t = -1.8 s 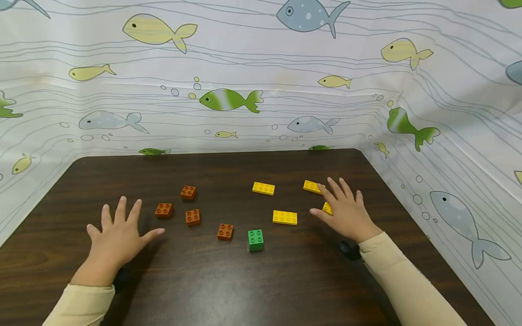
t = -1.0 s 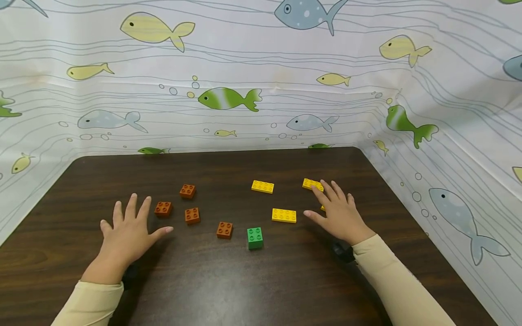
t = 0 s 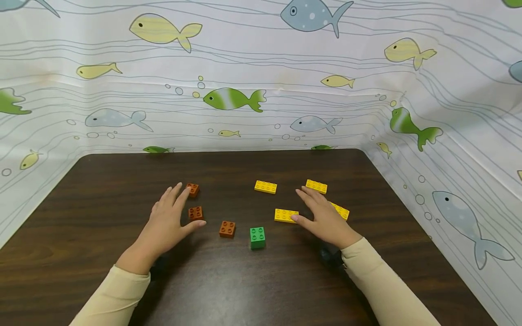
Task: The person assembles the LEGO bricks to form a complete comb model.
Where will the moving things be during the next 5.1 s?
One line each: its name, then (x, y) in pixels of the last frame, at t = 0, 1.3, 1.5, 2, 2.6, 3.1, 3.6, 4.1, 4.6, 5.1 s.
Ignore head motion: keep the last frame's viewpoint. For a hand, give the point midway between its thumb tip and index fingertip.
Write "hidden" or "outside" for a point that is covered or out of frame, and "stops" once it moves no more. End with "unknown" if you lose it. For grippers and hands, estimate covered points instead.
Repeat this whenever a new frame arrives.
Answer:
brown 2x2 brick: (228, 229) (228, 229) (228, 229) (228, 229) (228, 229) (227, 229) (232, 224) (236, 222) (243, 225) (250, 228)
left hand: (191, 206) (226, 220) (227, 223) (225, 228) (224, 231) (223, 233) (228, 227) (233, 226) (240, 230) (248, 232)
right hand: (291, 205) (262, 227) (260, 229) (255, 235) (255, 240) stops

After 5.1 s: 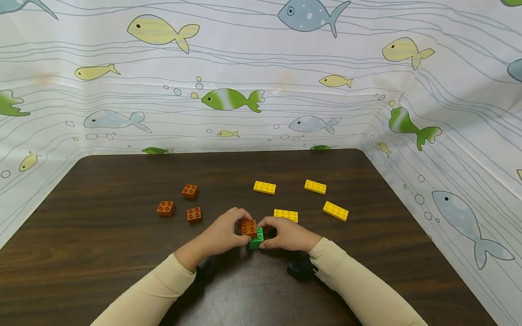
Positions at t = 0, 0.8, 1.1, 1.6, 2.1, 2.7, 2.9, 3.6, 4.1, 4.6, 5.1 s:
right hand: (253, 241) (253, 242) (253, 242) (253, 237) (254, 234) (254, 234) (254, 234) (255, 235) (269, 216) (279, 209) (283, 212)

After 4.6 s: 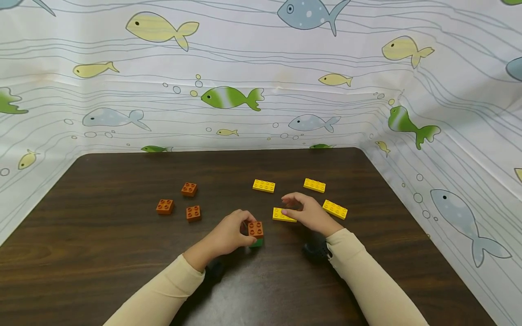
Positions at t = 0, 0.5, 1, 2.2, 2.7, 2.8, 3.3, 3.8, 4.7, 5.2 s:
yellow 2x4 plate: (285, 215) (285, 215) (285, 215) (279, 214) (272, 215) (271, 216) (267, 222) (263, 226) stops
right hand: (278, 207) (282, 210) (281, 215) (277, 217) (270, 218) (269, 219) (265, 226) (261, 230) stops

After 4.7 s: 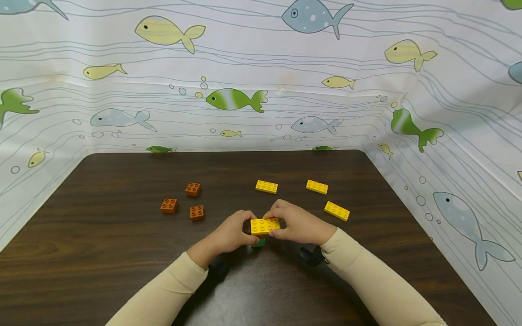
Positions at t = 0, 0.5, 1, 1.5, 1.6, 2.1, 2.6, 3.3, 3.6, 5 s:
left hand: (254, 236) (253, 232) (252, 231) (252, 231) (252, 231) (252, 232) (234, 219) (194, 199) (189, 201) (192, 217)

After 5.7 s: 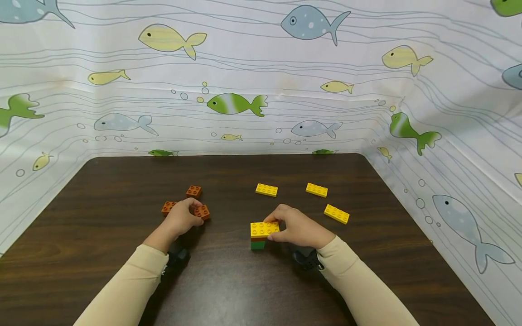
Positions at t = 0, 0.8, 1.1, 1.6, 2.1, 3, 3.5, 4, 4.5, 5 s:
brown 2x2 brick: (201, 213) (220, 211) (228, 211) (240, 215) (251, 219) (257, 225) stops
left hand: (196, 217) (215, 217) (223, 216) (235, 219) (246, 224) (252, 228) stops

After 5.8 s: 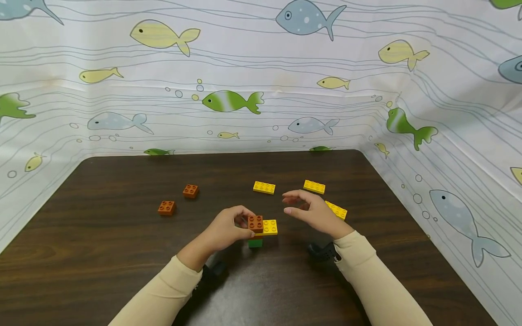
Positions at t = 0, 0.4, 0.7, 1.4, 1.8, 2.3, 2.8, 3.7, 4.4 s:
yellow 2x4 plate: (336, 210) (336, 210) (336, 210) (336, 210) (334, 210) (334, 210) (331, 209) (296, 208) (282, 212)
right hand: (281, 204) (304, 196) (318, 195) (331, 204) (332, 210) (332, 214) (330, 212) (293, 211) (278, 215)

